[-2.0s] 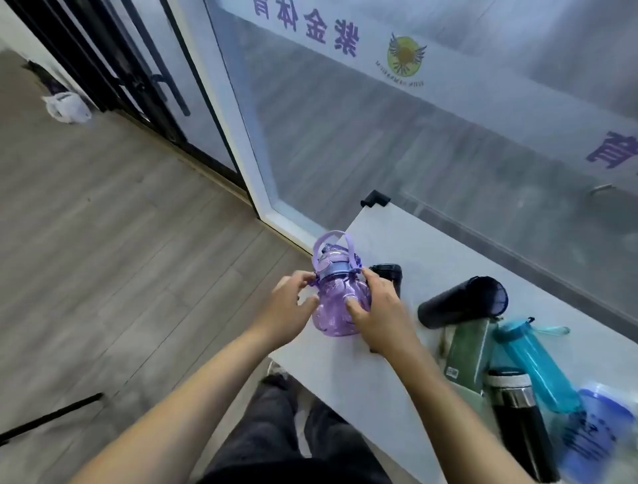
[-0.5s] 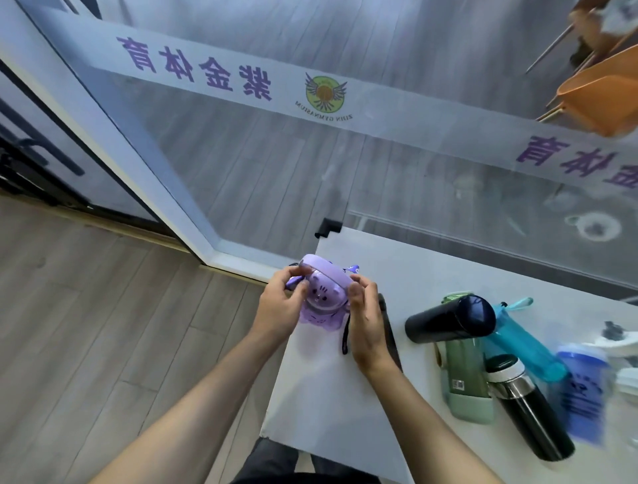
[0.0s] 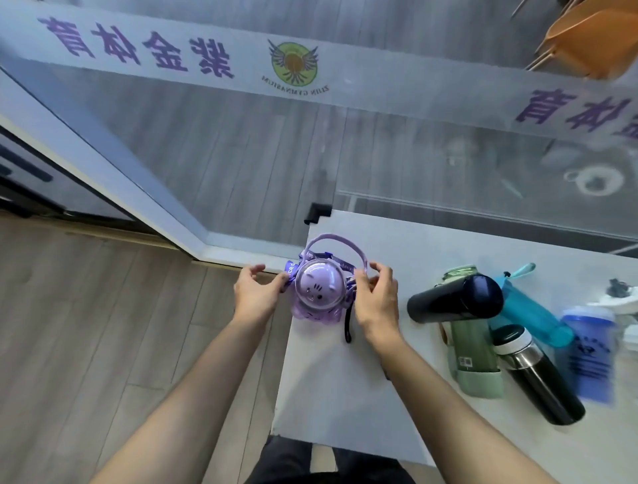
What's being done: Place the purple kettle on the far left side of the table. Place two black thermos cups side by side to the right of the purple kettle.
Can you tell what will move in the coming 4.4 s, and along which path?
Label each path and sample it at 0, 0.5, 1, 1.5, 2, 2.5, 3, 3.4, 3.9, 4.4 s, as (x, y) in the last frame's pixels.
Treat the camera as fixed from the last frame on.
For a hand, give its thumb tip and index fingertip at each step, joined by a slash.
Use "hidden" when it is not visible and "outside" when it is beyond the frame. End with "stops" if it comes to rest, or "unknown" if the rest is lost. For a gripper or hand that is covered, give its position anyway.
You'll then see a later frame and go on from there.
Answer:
purple kettle with handle: (320, 288) (317, 270) (351, 225) (344, 235) (349, 223) stops
black thermos with wrist strap: (386, 323) (386, 323) (386, 323) (386, 323) (386, 323) (386, 323) (386, 323) (386, 323) (384, 341) (384, 301)
left hand: (286, 276)/(270, 269) (295, 250)/(301, 261) (332, 203)/(339, 215) (328, 217)/(315, 207) (340, 202)/(323, 199) (334, 209)/(319, 195) (345, 270)/(345, 237) (356, 320)/(354, 290) (339, 366)/(334, 337) (350, 337)/(346, 307)
right hand: (361, 271)/(367, 268) (331, 255)/(351, 246) (369, 214)/(396, 201) (359, 218)/(378, 209) (363, 207)/(382, 202) (374, 209)/(390, 198) (392, 268)/(403, 237) (386, 313)/(388, 282) (352, 302)/(369, 278) (371, 299)/(385, 257)

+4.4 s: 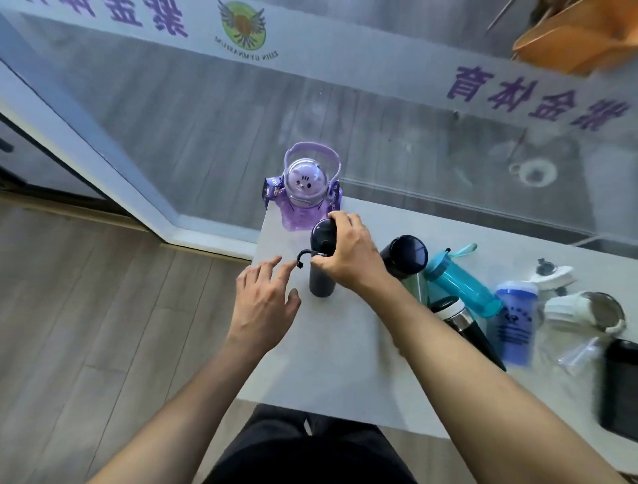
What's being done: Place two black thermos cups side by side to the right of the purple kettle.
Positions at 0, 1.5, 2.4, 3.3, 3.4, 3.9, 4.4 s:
black thermos with wrist strap: (323, 257) (378, 193) stops
tall black thermos: (403, 256) (403, 256) (395, 265) (459, 198) (453, 200) (439, 195) (444, 200)
left hand: (291, 292)/(290, 265) (381, 276)/(379, 240) (370, 282)/(377, 244) (394, 217)/(404, 178) stops
right hand: (313, 257)/(330, 220) (375, 202)/(389, 159) (394, 280)/(410, 237) (462, 208)/(481, 171) (457, 210)/(474, 171) (440, 202)/(458, 166) (446, 204)/(466, 168)

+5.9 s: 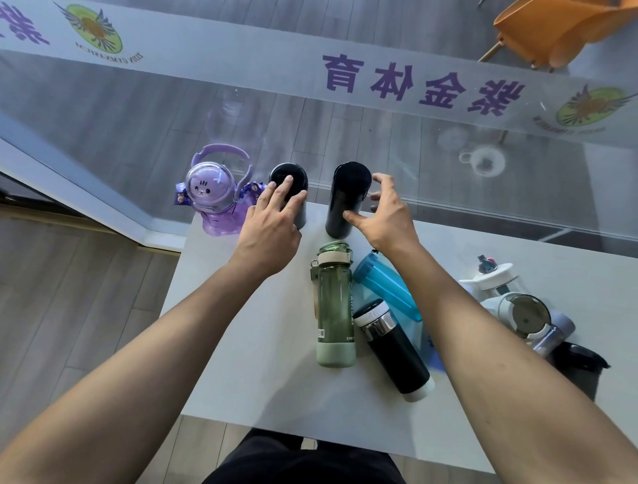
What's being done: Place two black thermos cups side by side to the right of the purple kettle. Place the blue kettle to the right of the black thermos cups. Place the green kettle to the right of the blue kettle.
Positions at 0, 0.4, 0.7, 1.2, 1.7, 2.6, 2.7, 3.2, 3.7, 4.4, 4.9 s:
teal blue bottle: (387, 285) (387, 285) (375, 269) (401, 224) (399, 219) stops
green bottle: (335, 304) (335, 304) (335, 304) (335, 304) (335, 304) (336, 304) (337, 305) (337, 308) (392, 293) (501, 222) (485, 223)
left hand: (291, 228)/(300, 191) (333, 292)/(343, 260) (341, 317)/(348, 279) (347, 317)/(352, 279) (346, 318)/(351, 280) (344, 308)/(324, 280) (351, 304)/(326, 293) (352, 325)/(331, 297) (378, 342)/(366, 286) (424, 240)/(433, 203) (409, 232)/(423, 201)
right hand: (350, 215)/(376, 183) (366, 272)/(383, 244) (362, 279)/(380, 252) (389, 231)/(419, 210) (389, 229)/(418, 209) (403, 269)/(432, 244) (401, 289)/(426, 264) (378, 312)/(404, 283) (377, 310)/(416, 280) (501, 228)/(539, 199) (481, 232)/(511, 200)

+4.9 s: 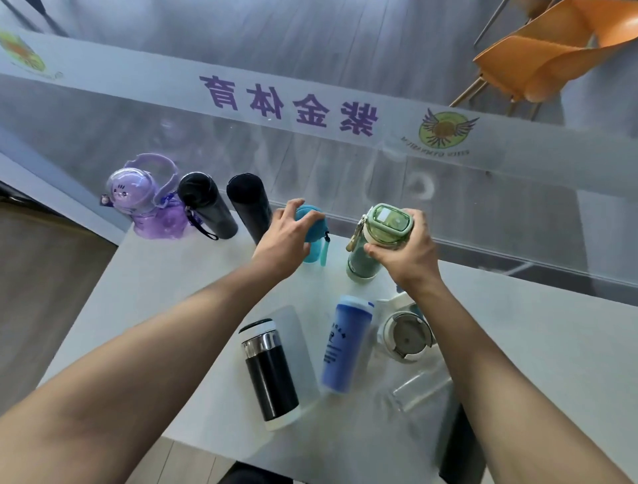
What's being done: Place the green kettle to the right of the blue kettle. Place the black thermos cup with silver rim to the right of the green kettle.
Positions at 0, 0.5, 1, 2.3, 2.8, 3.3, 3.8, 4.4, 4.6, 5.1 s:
black thermos with silver rim: (269, 373) (269, 373) (269, 373) (301, 310) (425, 312) (538, 283) (553, 303) (522, 284) (514, 273) (454, 261)
white bottle with loop lid: (399, 302) (399, 302) (399, 302) (399, 302) (399, 302) (399, 302) (399, 302) (399, 302) (399, 302) (426, 318)
left hand: (303, 243)/(319, 215) (308, 238)/(317, 212) (233, 327)/(210, 294) (315, 345)/(301, 267) (415, 357)/(428, 249) (453, 322)/(458, 282) (464, 332)/(465, 298) (442, 323)/(438, 281) (448, 336)/(441, 297) (445, 363)/(450, 323)
right hand: (365, 247)/(394, 218) (360, 244)/(390, 214) (355, 242)/(387, 215) (311, 335)/(346, 283) (383, 343)/(448, 282) (531, 305)/(591, 257) (542, 314)/(585, 279) (516, 298)/(550, 263) (506, 287)/(539, 251) (449, 276)/(468, 239)

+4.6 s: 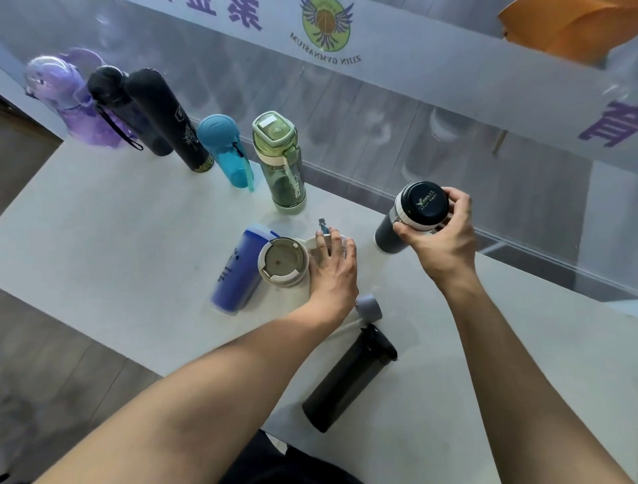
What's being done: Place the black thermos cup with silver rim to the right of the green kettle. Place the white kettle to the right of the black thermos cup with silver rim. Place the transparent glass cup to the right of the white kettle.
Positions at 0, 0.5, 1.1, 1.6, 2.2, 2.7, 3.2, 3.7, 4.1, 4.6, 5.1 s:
black thermos with silver rim: (412, 217) (357, 198) (354, 194) stops
white bottle with loop lid: (325, 242) (334, 261) (335, 265) (351, 276) (385, 273) (405, 242) (406, 224) (409, 226) stops
transparent glass cup with beige lid: (283, 261) (283, 261) (283, 261) (283, 261) (283, 261) (283, 261) (283, 261) (283, 261) (283, 261) (283, 263) (357, 268)
left hand: (343, 277)/(345, 238) (335, 303)/(350, 266) (334, 301)/(356, 267) (347, 300)/(349, 256) (367, 306)/(378, 244) (322, 281)/(322, 236) (294, 288)/(298, 242) (290, 294)/(299, 244) (279, 298)/(284, 244) (228, 305)/(232, 260) (276, 310)/(284, 272)
right hand: (393, 226)/(436, 193) (340, 208)/(371, 174) (337, 209)/(373, 166) (378, 276)/(404, 258) (368, 273)/(395, 257) (396, 259)/(431, 225) (397, 241)/(426, 210) (395, 239)/(431, 212) (377, 258)/(417, 243) (259, 284)/(295, 240) (331, 283)/(390, 255)

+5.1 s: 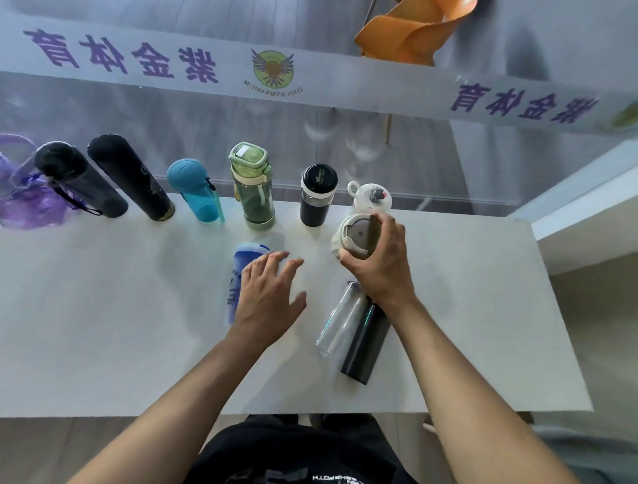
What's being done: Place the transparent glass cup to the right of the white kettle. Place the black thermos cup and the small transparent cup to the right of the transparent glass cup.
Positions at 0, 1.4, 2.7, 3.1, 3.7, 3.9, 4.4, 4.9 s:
transparent glass cup with beige lid: (356, 237) (425, 205) stops
black thermos with flip lid: (366, 342) (366, 342) (419, 304) (481, 280) (490, 216) (486, 211) (486, 210) (508, 208)
small transparent cup with gray cap: (341, 319) (341, 319) (361, 273) (395, 270) (441, 263) (442, 267) (433, 268) (482, 262)
left hand: (308, 292)/(302, 261) (372, 287)/(364, 263) (372, 293)/(368, 252) (404, 289)/(403, 250) (459, 278)/(453, 243) (460, 282)/(455, 247) (455, 285)/(449, 247) (493, 281)/(485, 253)
right hand: (346, 252)/(378, 216) (419, 216)/(438, 184) (411, 290)/(434, 274) (463, 282)/(494, 258) (477, 224)/(492, 195) (475, 221)/(487, 190) (474, 222)/(498, 183) (496, 278)/(499, 242)

